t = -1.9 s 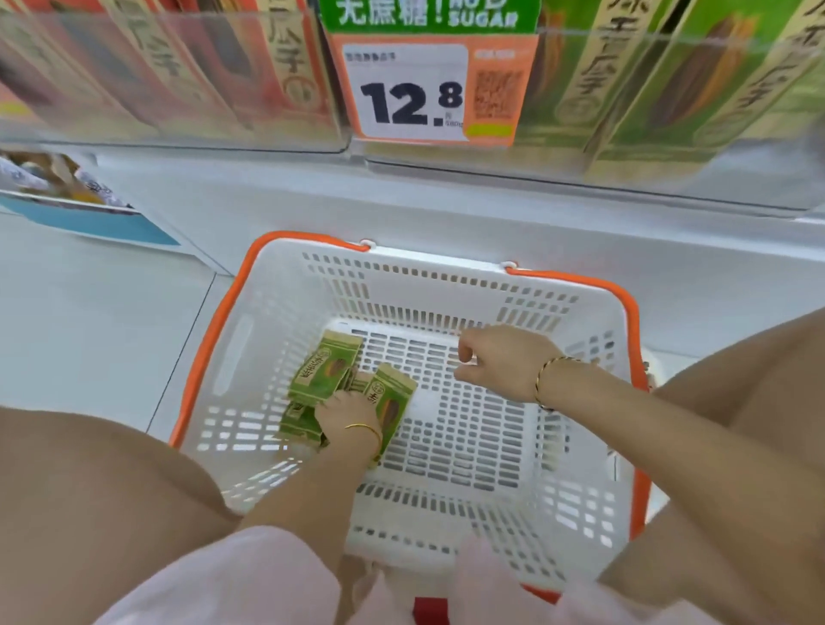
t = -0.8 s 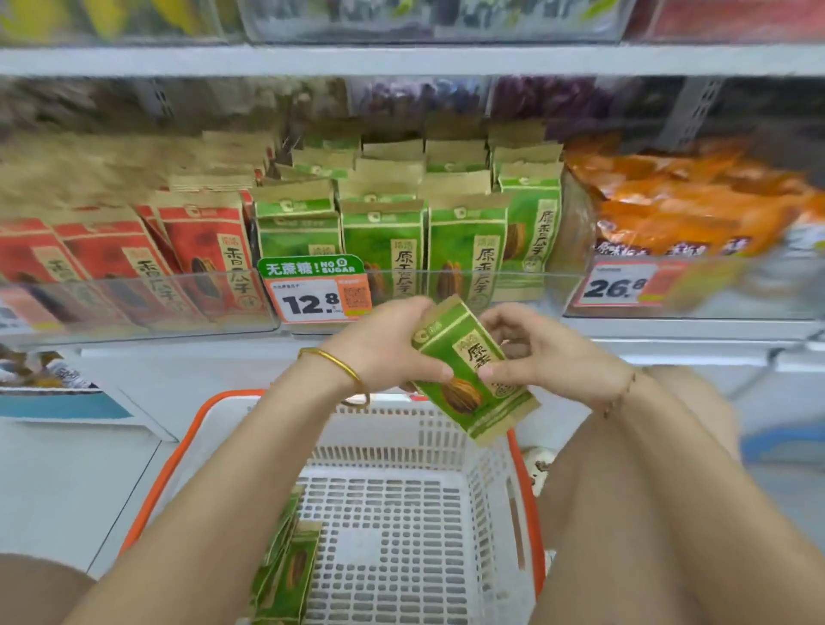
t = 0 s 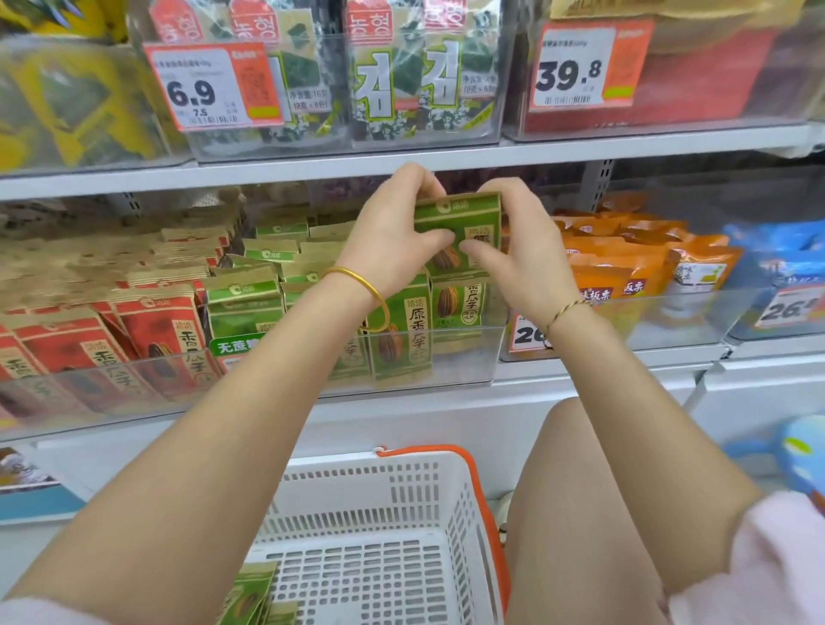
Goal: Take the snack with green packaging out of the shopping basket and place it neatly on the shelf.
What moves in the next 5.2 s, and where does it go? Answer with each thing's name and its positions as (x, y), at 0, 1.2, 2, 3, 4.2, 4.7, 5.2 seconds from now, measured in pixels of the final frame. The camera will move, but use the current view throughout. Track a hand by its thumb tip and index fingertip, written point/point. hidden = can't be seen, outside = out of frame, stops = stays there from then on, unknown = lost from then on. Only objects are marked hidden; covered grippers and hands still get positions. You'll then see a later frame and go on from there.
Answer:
green sunflower seed packet: (458, 240) (455, 295) (460, 317) (460, 327) stops
green sunflower seed packet: (251, 586) (251, 586) (251, 586) (251, 586) (255, 594) (275, 573) (369, 501)
left hand: (450, 233)/(442, 201) (419, 267)/(409, 261) (419, 270)/(411, 254) (390, 293)/(398, 276) outside/(214, 618) (272, 596)/(238, 568) (290, 534)/(335, 452)
right hand: (465, 242)/(474, 198) (449, 283)/(469, 238) (453, 256)/(454, 250) (473, 251)/(461, 246) (340, 530)/(336, 517) (339, 526)/(337, 508) (373, 504)/(369, 479)

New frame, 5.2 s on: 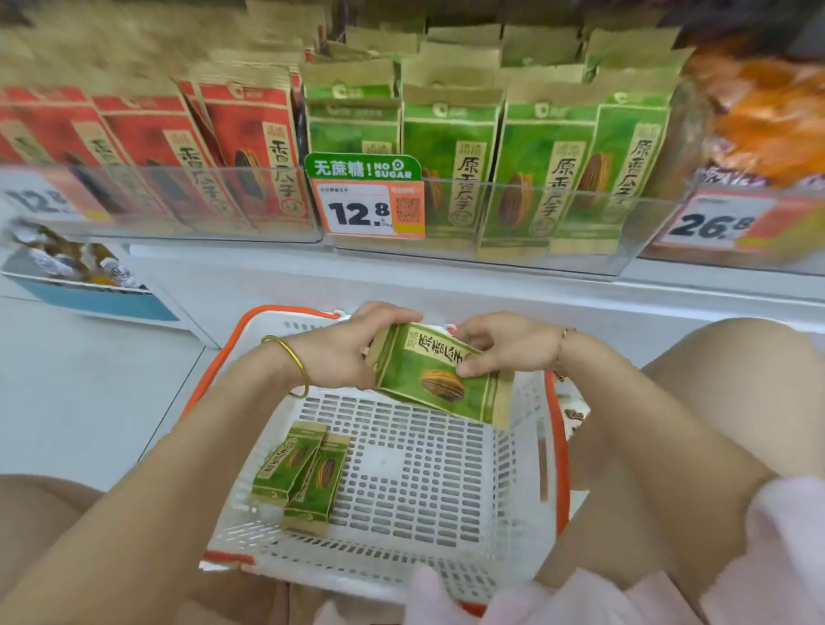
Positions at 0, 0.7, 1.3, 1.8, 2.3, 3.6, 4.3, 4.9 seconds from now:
green sunflower seed packet: (441, 371) (555, 274) outside (658, 141) (626, 168) (619, 188) stops
green sunflower seed packet: (289, 464) (289, 464) (289, 464) (289, 464) (289, 464) (303, 452) (384, 394) (501, 325)
left hand: (368, 382)/(420, 316) (533, 222)/(549, 194) outside (663, 66)/(662, 52) (620, 87)/(627, 64) (308, 479)/(284, 453) (396, 423)/(356, 382) (481, 329)/(452, 281)
right hand: (452, 374)/(447, 351) (559, 302)/(550, 274) (745, 22)/outside (668, 116)/(708, 57) (636, 144)/(692, 65) (407, 391)/(407, 376) (412, 368)/(421, 355) (541, 315)/(547, 303)

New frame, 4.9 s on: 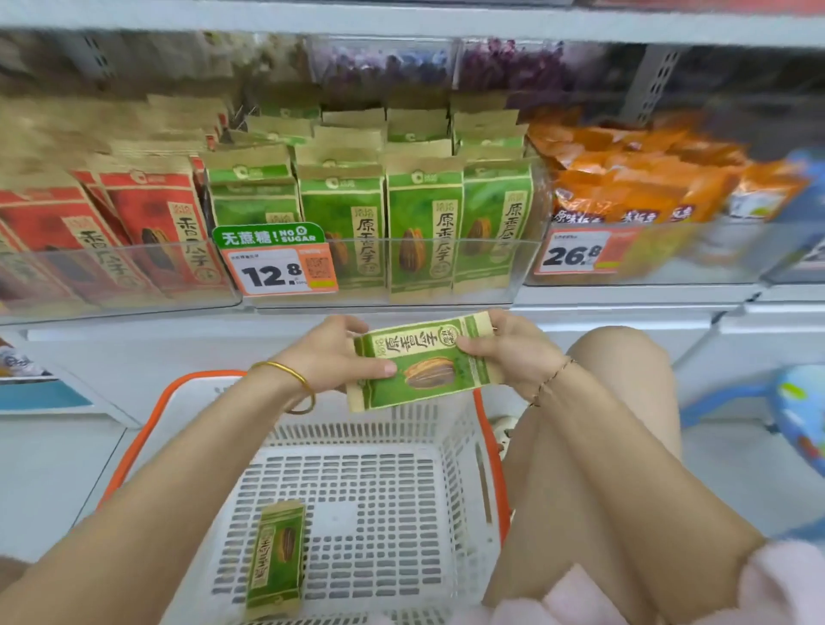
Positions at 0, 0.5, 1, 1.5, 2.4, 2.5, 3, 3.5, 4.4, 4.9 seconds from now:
green sunflower seed packet: (423, 360) (551, 126) (504, 218) (507, 224) (496, 246) stops
green sunflower seed packet: (277, 558) (277, 558) (277, 558) (277, 558) (282, 554) (282, 552) (331, 453) (532, 147) (430, 166) (446, 202)
left hand: (398, 366)/(371, 325) (558, 109)/(553, 52) (524, 184)/(523, 138) (491, 198)/(486, 156) (290, 570)/(262, 573) (292, 569)/(260, 578) (311, 465)/(306, 431) (492, 109)/(478, 58) (368, 115)/(394, 116) (452, 169)/(457, 126)
right hand: (451, 346)/(455, 335) (546, 168)/(562, 138) (526, 216)/(553, 185) (495, 238)/(508, 228) (348, 437)/(350, 431) (352, 439)/(353, 433) (349, 394)/(329, 375) (509, 167)/(538, 103) (426, 165)/(441, 99) (488, 211)/(487, 177)

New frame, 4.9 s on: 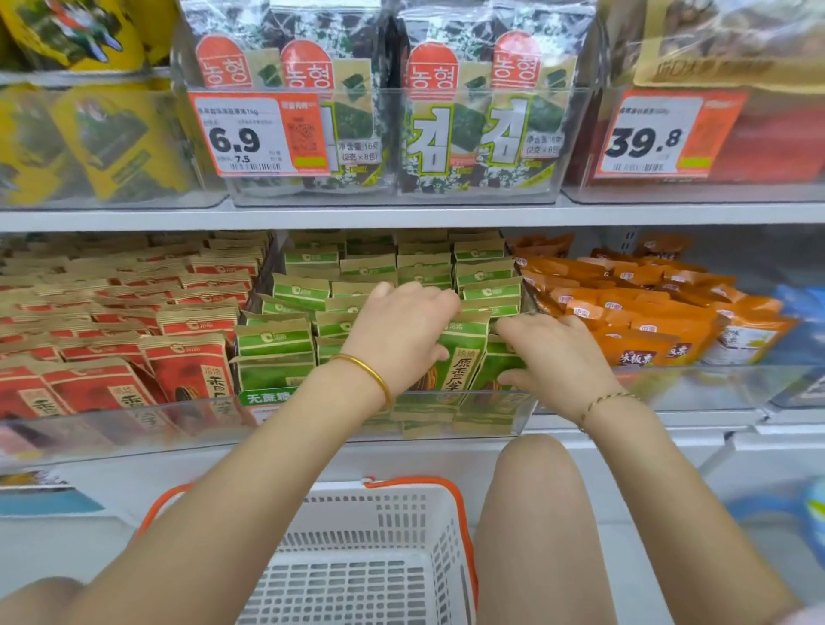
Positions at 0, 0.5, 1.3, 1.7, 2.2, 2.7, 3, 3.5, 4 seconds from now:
green sunflower seed packet: (451, 363) (441, 378) (434, 386) stops
left hand: (456, 338)/(460, 297) (445, 349)/(440, 314) (454, 331)/(433, 345) (436, 300)/(442, 299) (438, 299)/(441, 316) (413, 287)/(424, 291) (409, 285)/(428, 291) (403, 287)/(422, 290) (446, 288)/(433, 280)
right hand: (491, 369)/(489, 336) (499, 361)/(489, 332) (502, 310)/(497, 312) (512, 304)/(498, 300) (511, 297)/(498, 292) (504, 273)/(490, 272) (500, 280)/(487, 275) (475, 292)/(450, 290) (463, 282)/(470, 256)

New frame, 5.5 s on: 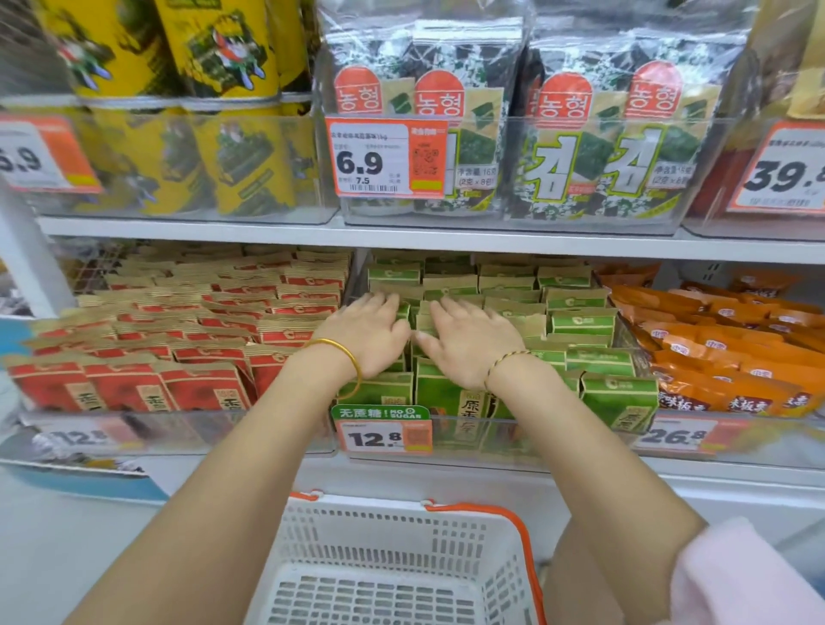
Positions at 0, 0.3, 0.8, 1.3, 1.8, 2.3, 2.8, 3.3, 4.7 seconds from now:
left hand: (403, 314)/(397, 288) (410, 300)/(405, 296) (412, 286)/(394, 290) (408, 284)/(400, 279) (416, 287)/(413, 265) (396, 271)/(387, 274) (375, 322)/(359, 329) (387, 324)/(380, 314) (407, 311)/(401, 285)
right hand: (415, 328)/(431, 295) (417, 328)/(434, 306) (435, 303)/(444, 287) (430, 301)/(444, 295) (434, 303)/(448, 298) (442, 299)/(453, 295) (432, 344)/(443, 315) (448, 313)/(448, 309) (420, 338)/(448, 311)

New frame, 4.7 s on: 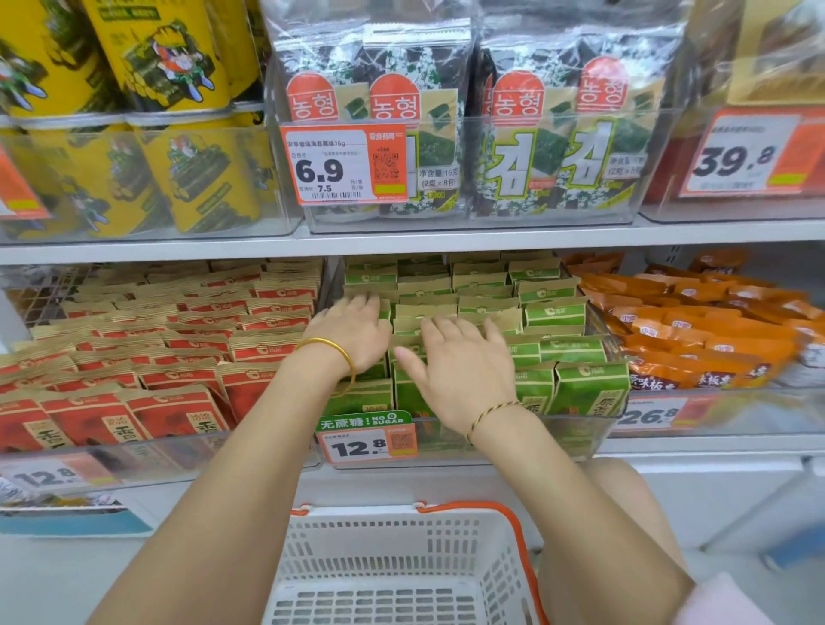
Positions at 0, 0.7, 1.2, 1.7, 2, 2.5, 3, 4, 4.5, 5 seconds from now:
clear plastic bin of green packets: (464, 376) (464, 376) (464, 376) (464, 376) (464, 375) (458, 353) (463, 364) (455, 361) stops
left hand: (382, 316)/(375, 290) (386, 328)/(378, 291) (409, 359)/(415, 333) (430, 424)/(435, 428) (420, 429)/(430, 424) (417, 393)/(424, 390) (424, 393)/(433, 401) (384, 286)/(375, 288) (398, 293)/(389, 277) (437, 298)/(422, 277)
right hand: (396, 343)/(423, 313) (473, 349)/(475, 313) (513, 397)/(506, 381) (531, 417)/(531, 413) (526, 408)/(527, 406) (513, 376)/(517, 379) (519, 388)/(521, 387) (436, 286)/(449, 274) (449, 283)/(477, 277) (501, 284)/(528, 262)

